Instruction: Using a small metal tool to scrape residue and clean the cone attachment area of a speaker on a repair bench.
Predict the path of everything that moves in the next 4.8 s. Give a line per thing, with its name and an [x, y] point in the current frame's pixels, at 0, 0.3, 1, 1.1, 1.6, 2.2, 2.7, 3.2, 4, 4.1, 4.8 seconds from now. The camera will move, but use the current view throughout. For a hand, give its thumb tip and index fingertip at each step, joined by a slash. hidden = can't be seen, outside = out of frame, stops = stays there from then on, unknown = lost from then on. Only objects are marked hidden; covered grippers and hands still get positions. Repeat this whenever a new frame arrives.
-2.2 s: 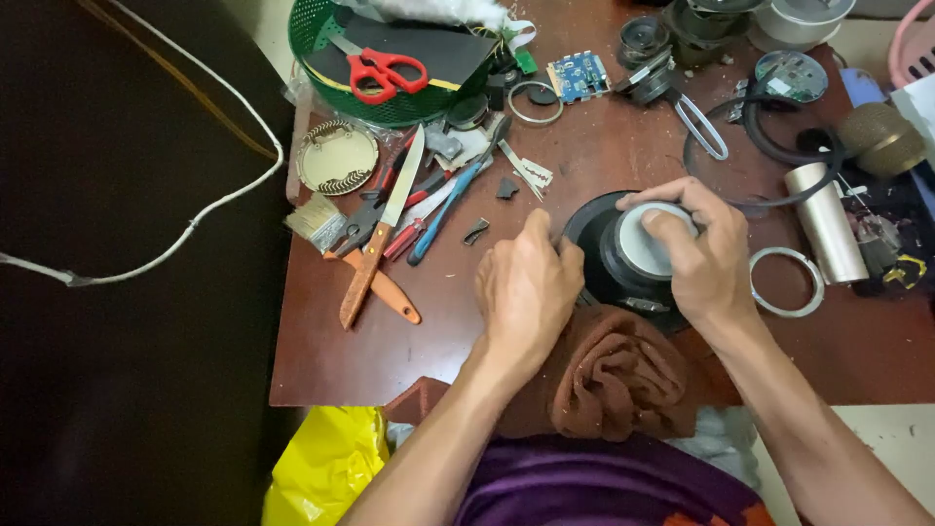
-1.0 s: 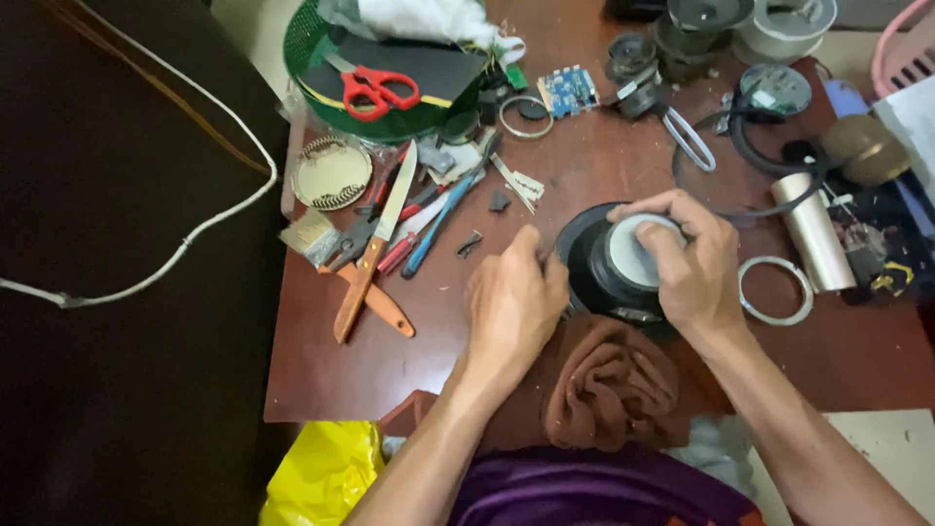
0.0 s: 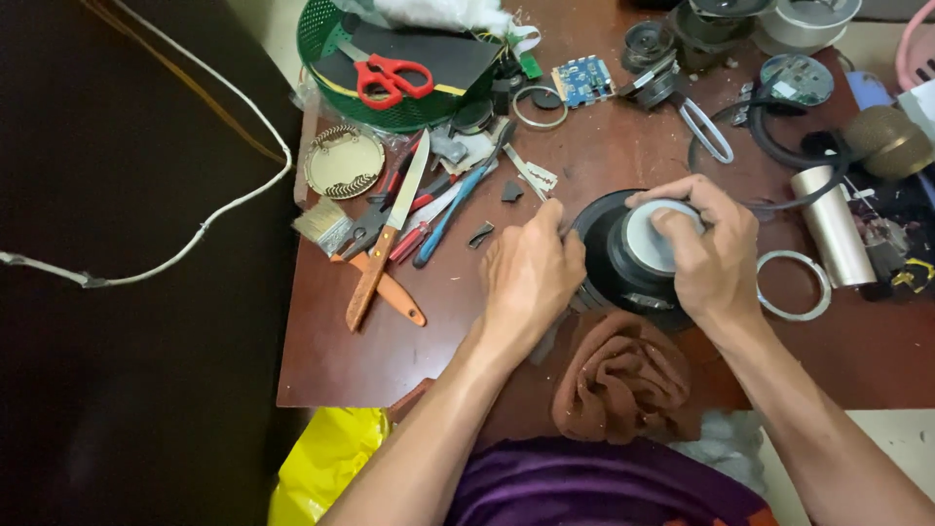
small black-handled screwdriver: hidden hidden hidden hidden hidden hidden hidden hidden [551, 248] [557, 267] [549, 256]
left hand: [574, 241]/[563, 246] [572, 235]/[557, 238] [567, 234]/[554, 239] [572, 227]/[559, 228] [574, 226]/[555, 231] [569, 225]/[556, 232] [585, 210]/[570, 214] [573, 216]/[564, 223] [565, 269]/[558, 265] [560, 276]/[558, 274] [562, 261]/[551, 265]
right hand: [654, 213]/[640, 201] [648, 207]/[631, 194] [642, 208]/[621, 195] [640, 210]/[622, 197] [641, 209]/[623, 196] [643, 208]/[624, 198] [645, 206]/[626, 194] [645, 206]/[627, 195] [635, 203]/[620, 195] [644, 202]/[625, 196] [649, 200]/[629, 195]

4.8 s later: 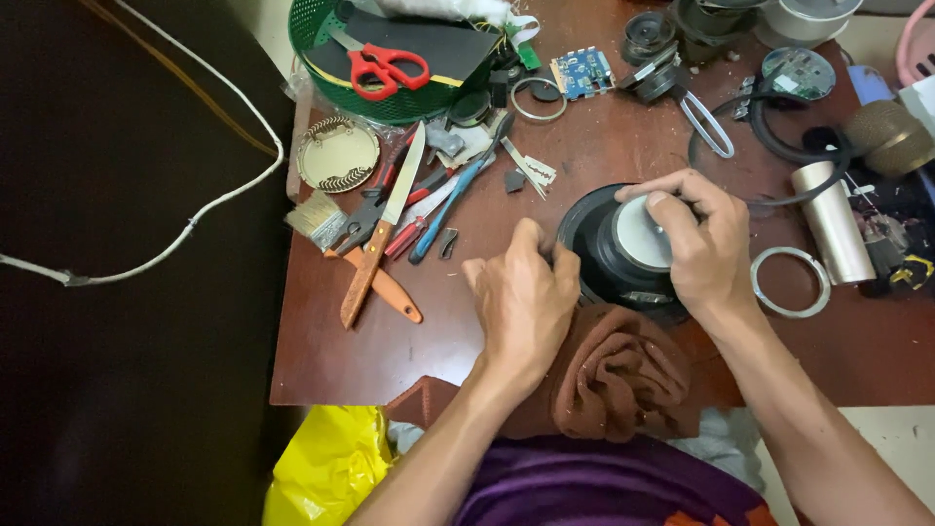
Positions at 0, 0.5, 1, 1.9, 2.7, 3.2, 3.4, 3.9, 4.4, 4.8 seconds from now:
left hand: [561, 257]/[550, 261] [573, 250]/[556, 255] [572, 245]/[560, 245] [574, 240]/[561, 236] [568, 246]/[559, 246] [572, 233]/[562, 233] [571, 237]/[564, 234] [566, 231]/[560, 223] [588, 214]/[582, 204] [584, 217]/[578, 206]

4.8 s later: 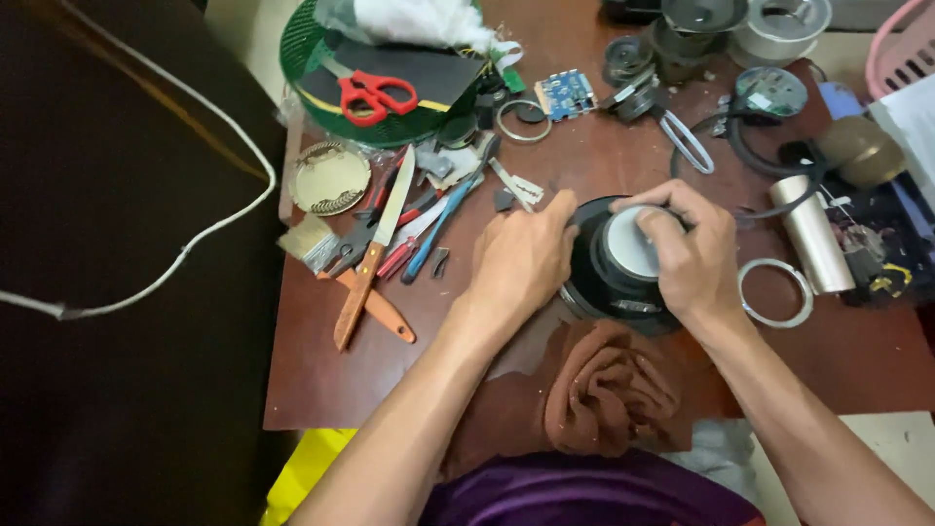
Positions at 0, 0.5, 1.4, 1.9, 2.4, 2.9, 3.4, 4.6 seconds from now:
black speaker with silver magnet: [625, 262] [606, 259] [604, 256] [606, 255] [605, 254] [606, 253] [597, 246] [611, 252]
small black-handled screwdriver: hidden [524, 282] hidden hidden hidden [533, 267] [506, 280] hidden
left hand: [571, 234]/[565, 224] [542, 288]/[534, 284] [534, 301]/[539, 290] [532, 289]/[535, 282] [538, 291]/[536, 281] [545, 278]/[537, 276] [519, 276]/[530, 275] [511, 273]/[534, 255]
right hand: [640, 210]/[623, 201] [647, 210]/[624, 214] [645, 211]/[629, 209] [643, 209]/[629, 210] [644, 210]/[630, 211] [645, 205]/[630, 205] [561, 281]/[565, 279] [576, 251]/[624, 199]

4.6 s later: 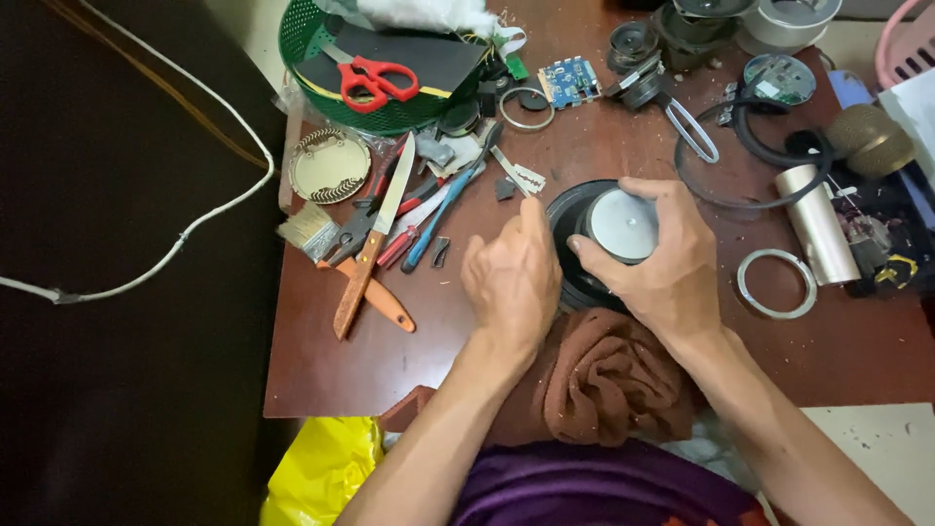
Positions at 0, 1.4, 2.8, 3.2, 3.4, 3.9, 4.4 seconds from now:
left hand: [512, 264]/[536, 245] [555, 211]/[542, 211] [540, 246]/[522, 254] [538, 241]/[527, 247] [539, 237]/[529, 243] [543, 235]/[534, 240] [540, 243]/[529, 247]

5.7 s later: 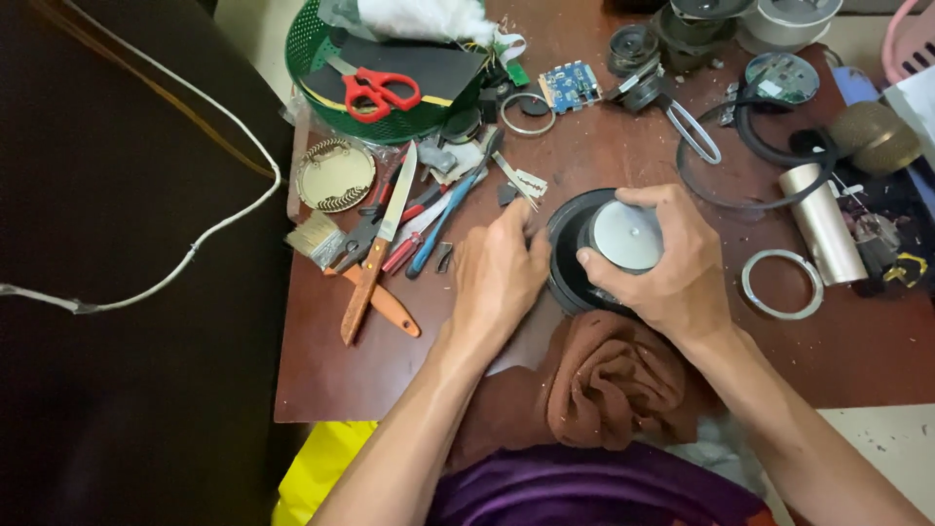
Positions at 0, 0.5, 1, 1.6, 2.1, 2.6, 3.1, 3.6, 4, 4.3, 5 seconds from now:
black speaker with silver magnet: [617, 251] [616, 252] [616, 248] [619, 246] [616, 251] [623, 244] [636, 243] stops
small black-handled screwdriver: [529, 237] [537, 231] [540, 226] hidden hidden hidden [457, 239] stops
wooden-handled knife: [381, 241] [381, 241] [381, 241] [381, 241] [381, 241] [381, 241] [374, 245] [424, 291] [462, 326] [480, 261] [483, 260]
left hand: [545, 239]/[533, 245] [545, 237]/[534, 241] [550, 234]/[535, 238] [549, 230]/[538, 227] [547, 238]/[530, 244] [470, 240]/[452, 247] [412, 203]/[399, 186] [539, 220]/[531, 220] [559, 230]/[557, 228] [559, 214]/[557, 223] [566, 216]/[566, 225]
right hand: [584, 249]/[625, 195] [582, 248]/[623, 196] [582, 244]/[623, 192] [586, 249]/[629, 187] [584, 249]/[626, 190] [597, 227]/[652, 179] [605, 224]/[672, 180] stops

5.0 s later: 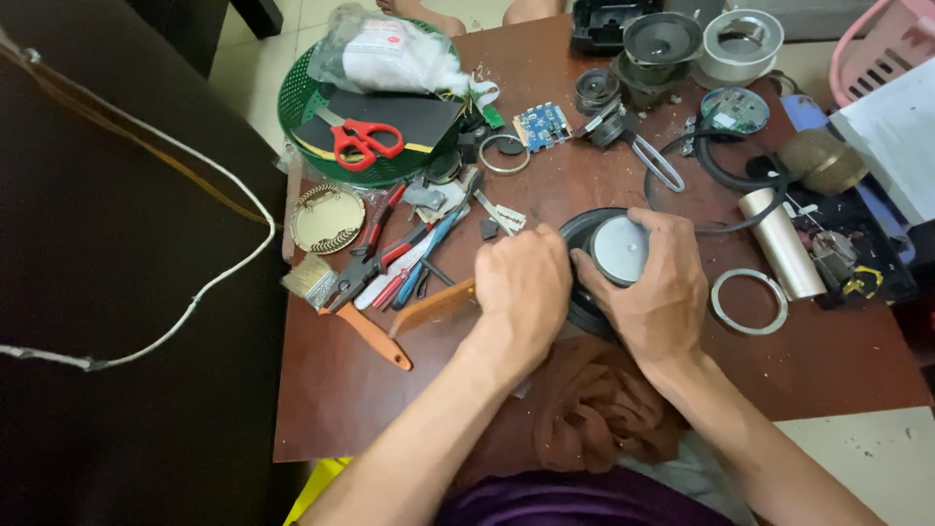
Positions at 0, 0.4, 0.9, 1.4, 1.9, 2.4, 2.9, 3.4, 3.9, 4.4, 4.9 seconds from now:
wooden-handled knife: [467, 292] [468, 292] [474, 295] [471, 287] [478, 296] [471, 293] [474, 293] [465, 283] [466, 294] [458, 353] [442, 314]
left hand: [543, 248]/[544, 255] [548, 240]/[540, 247] [565, 249]/[546, 249] [552, 238]/[539, 245] [558, 244]/[545, 250] [549, 231]/[539, 246] [549, 233]/[542, 250] [541, 228]/[534, 244] [540, 243]/[537, 250] [518, 323]/[528, 334] [533, 335]/[531, 341]
right hand: [577, 253]/[635, 213] [579, 251]/[634, 213] [578, 249]/[635, 214] [580, 249]/[635, 214] [580, 250]/[636, 213] [578, 250]/[634, 214] [579, 250]/[637, 214] [579, 250]/[636, 213] [579, 250]/[634, 215] [545, 323]/[532, 309] [572, 299]/[554, 295]

